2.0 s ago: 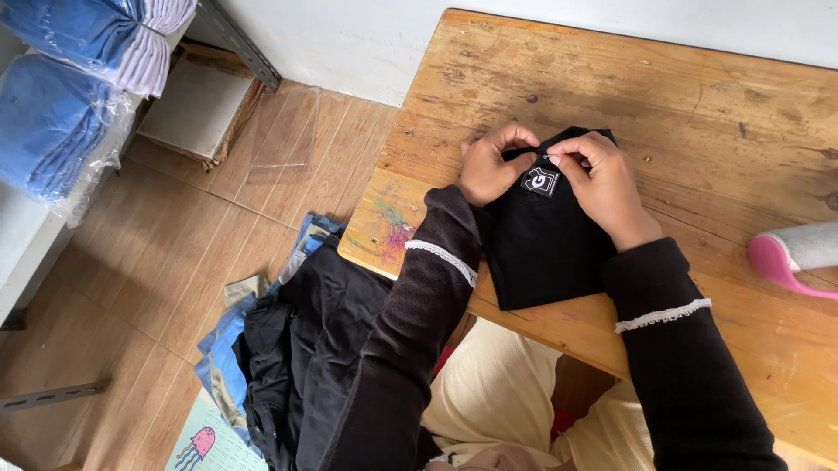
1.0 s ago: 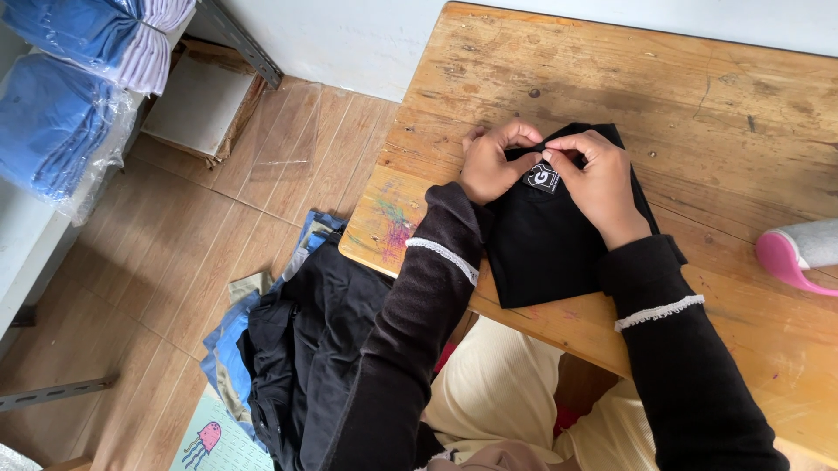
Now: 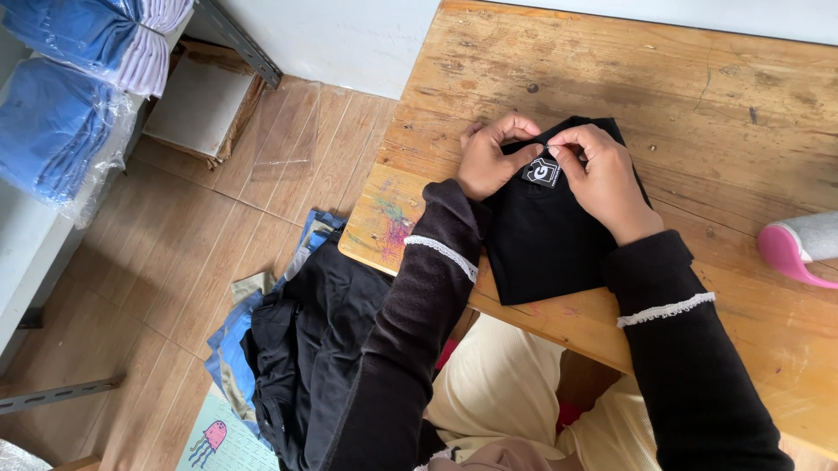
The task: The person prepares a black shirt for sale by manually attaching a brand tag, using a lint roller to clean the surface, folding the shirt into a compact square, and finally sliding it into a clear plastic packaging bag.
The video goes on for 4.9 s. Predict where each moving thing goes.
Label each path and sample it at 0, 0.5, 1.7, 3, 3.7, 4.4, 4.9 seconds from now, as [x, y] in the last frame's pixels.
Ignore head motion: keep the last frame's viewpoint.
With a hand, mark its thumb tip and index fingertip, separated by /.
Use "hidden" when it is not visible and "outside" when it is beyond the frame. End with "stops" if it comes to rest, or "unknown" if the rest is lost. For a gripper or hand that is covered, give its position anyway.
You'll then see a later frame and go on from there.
thin white tag string: [549, 149] [551, 148] [598, 185] [599, 178] [602, 180] [604, 189] [572, 154]
thin wooden stick: hidden hidden hidden outside outside [568, 145] [571, 148]
right hand: [552, 146]/[554, 143] [553, 145]/[555, 143] outside outside outside [583, 146]/[579, 149] [585, 143]/[580, 152]

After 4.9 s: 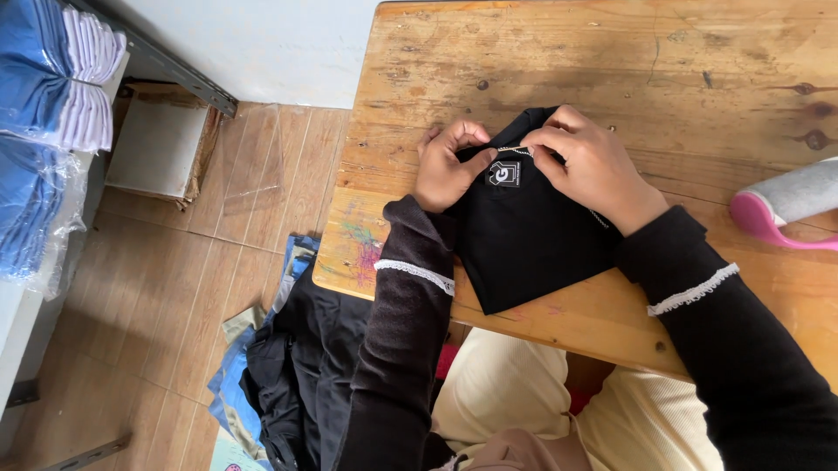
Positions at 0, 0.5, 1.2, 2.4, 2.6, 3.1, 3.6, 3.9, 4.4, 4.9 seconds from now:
thin white tag string: [526, 153] [524, 154] [515, 154] [513, 155] [525, 148] [512, 153] stops
right hand: [536, 142]/[532, 152] [532, 147]/[530, 152] [528, 152]/[525, 154] [524, 154]/[524, 157] [533, 147]/[529, 147] [526, 150]/[524, 151] stops

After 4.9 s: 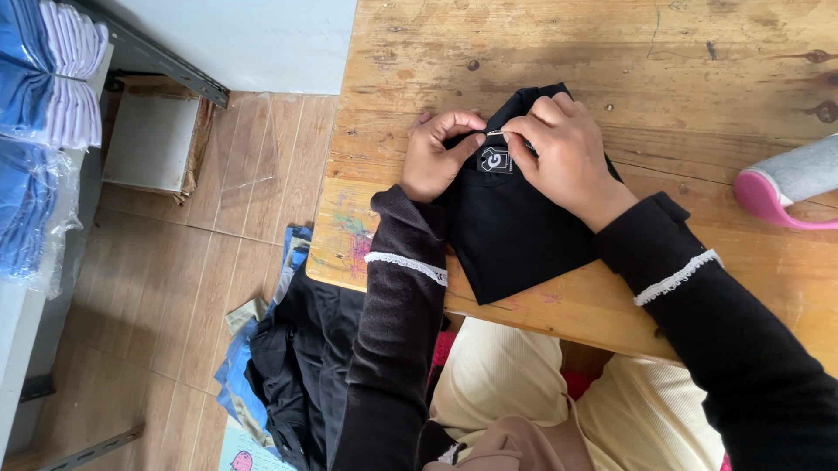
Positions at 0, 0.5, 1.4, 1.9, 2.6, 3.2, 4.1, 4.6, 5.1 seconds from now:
black-and-white brand tag: [495, 160] [495, 160] [495, 160] [495, 160] [495, 160] [495, 160] [466, 119] [475, 119] [477, 140]
thin white tag string: [496, 133] [497, 135] [495, 140] [496, 135] [532, 157] [513, 164] [494, 146] [488, 152] [495, 154]
thin wooden stick: [507, 133] [506, 134] [500, 139] [506, 135] [623, 64] stops
left hand: [484, 136]/[484, 127] [487, 137]/[484, 128] [490, 144]/[485, 136] [476, 149]/[472, 119] [465, 136]/[462, 137] [481, 162]/[462, 157] [469, 124]/[465, 123] [475, 128]/[469, 117] [490, 148]/[487, 135]
right hand: [512, 129]/[510, 136] [508, 131]/[510, 134] [501, 129]/[503, 140] [506, 133]/[504, 130] [599, 91]/[597, 69] [557, 189]/[550, 172] [506, 163]/[502, 138] [489, 135]/[498, 117] [492, 139]/[495, 125]

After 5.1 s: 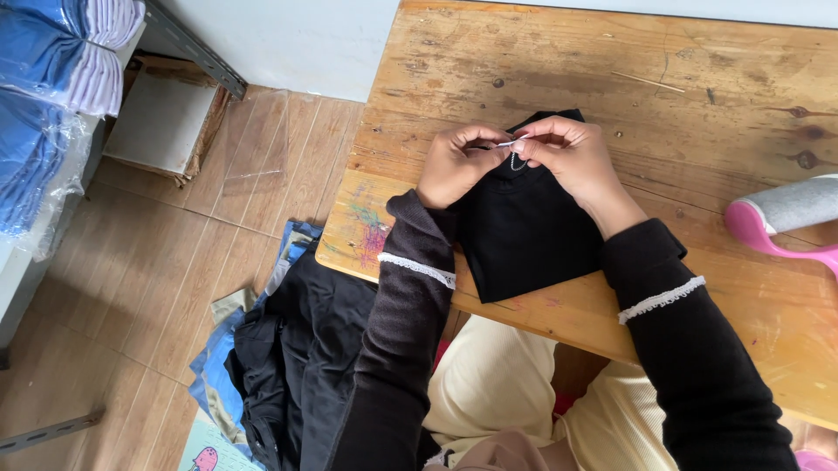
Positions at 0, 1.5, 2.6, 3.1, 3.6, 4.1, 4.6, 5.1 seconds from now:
black-and-white brand tag: [500, 144] [488, 187] [497, 185] [510, 177] stops
thin white tag string: [517, 157] [503, 160] [501, 147] [510, 153] [509, 143] [512, 147] [517, 152] [520, 154]
left hand: [514, 151]/[512, 139] [505, 140]/[508, 135] [468, 133]/[463, 137] [512, 135]/[514, 137] [507, 160]/[513, 133] [506, 148]/[504, 134] [510, 150]/[504, 125] [512, 146]/[503, 141]
right hand: [515, 144]/[519, 131] [511, 162]/[508, 156] [516, 164]/[510, 155] [509, 150]/[509, 145] [512, 145]/[518, 137] [519, 143]/[516, 138] stops

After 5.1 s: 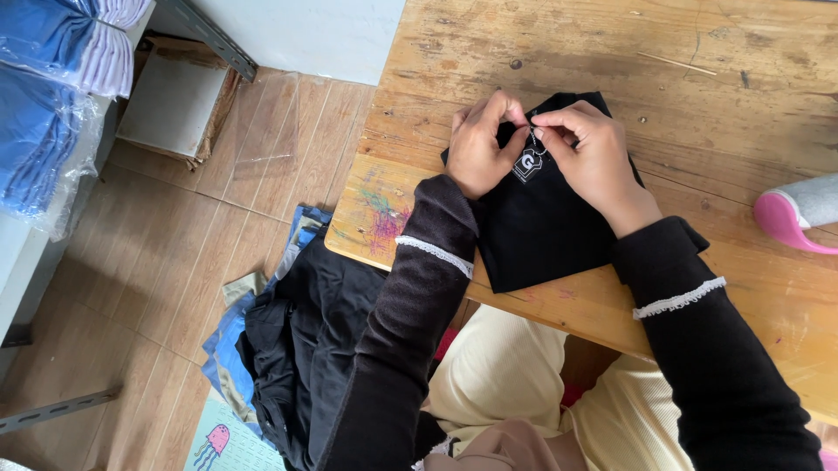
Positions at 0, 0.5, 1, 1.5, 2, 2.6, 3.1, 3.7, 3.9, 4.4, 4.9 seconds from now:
black-and-white brand tag: [528, 164] [529, 164] [531, 163] [544, 148] [527, 157] [519, 159] [525, 158] [543, 152] [542, 153] [541, 153] [522, 160]
left hand: [528, 131]/[518, 125] [523, 132]/[528, 136] [539, 137]/[536, 136] [535, 120]/[538, 122] [534, 131]/[536, 119] [532, 141]/[534, 122] stops
right hand: [542, 129]/[534, 120] [545, 129]/[540, 125] [544, 126]/[542, 115] [548, 130]/[547, 117] [539, 127]/[547, 103] [537, 129]/[544, 110] [540, 124]/[537, 120] [539, 121]/[539, 118] [539, 121]/[537, 120] [545, 135]/[539, 134] [545, 129]/[540, 128]

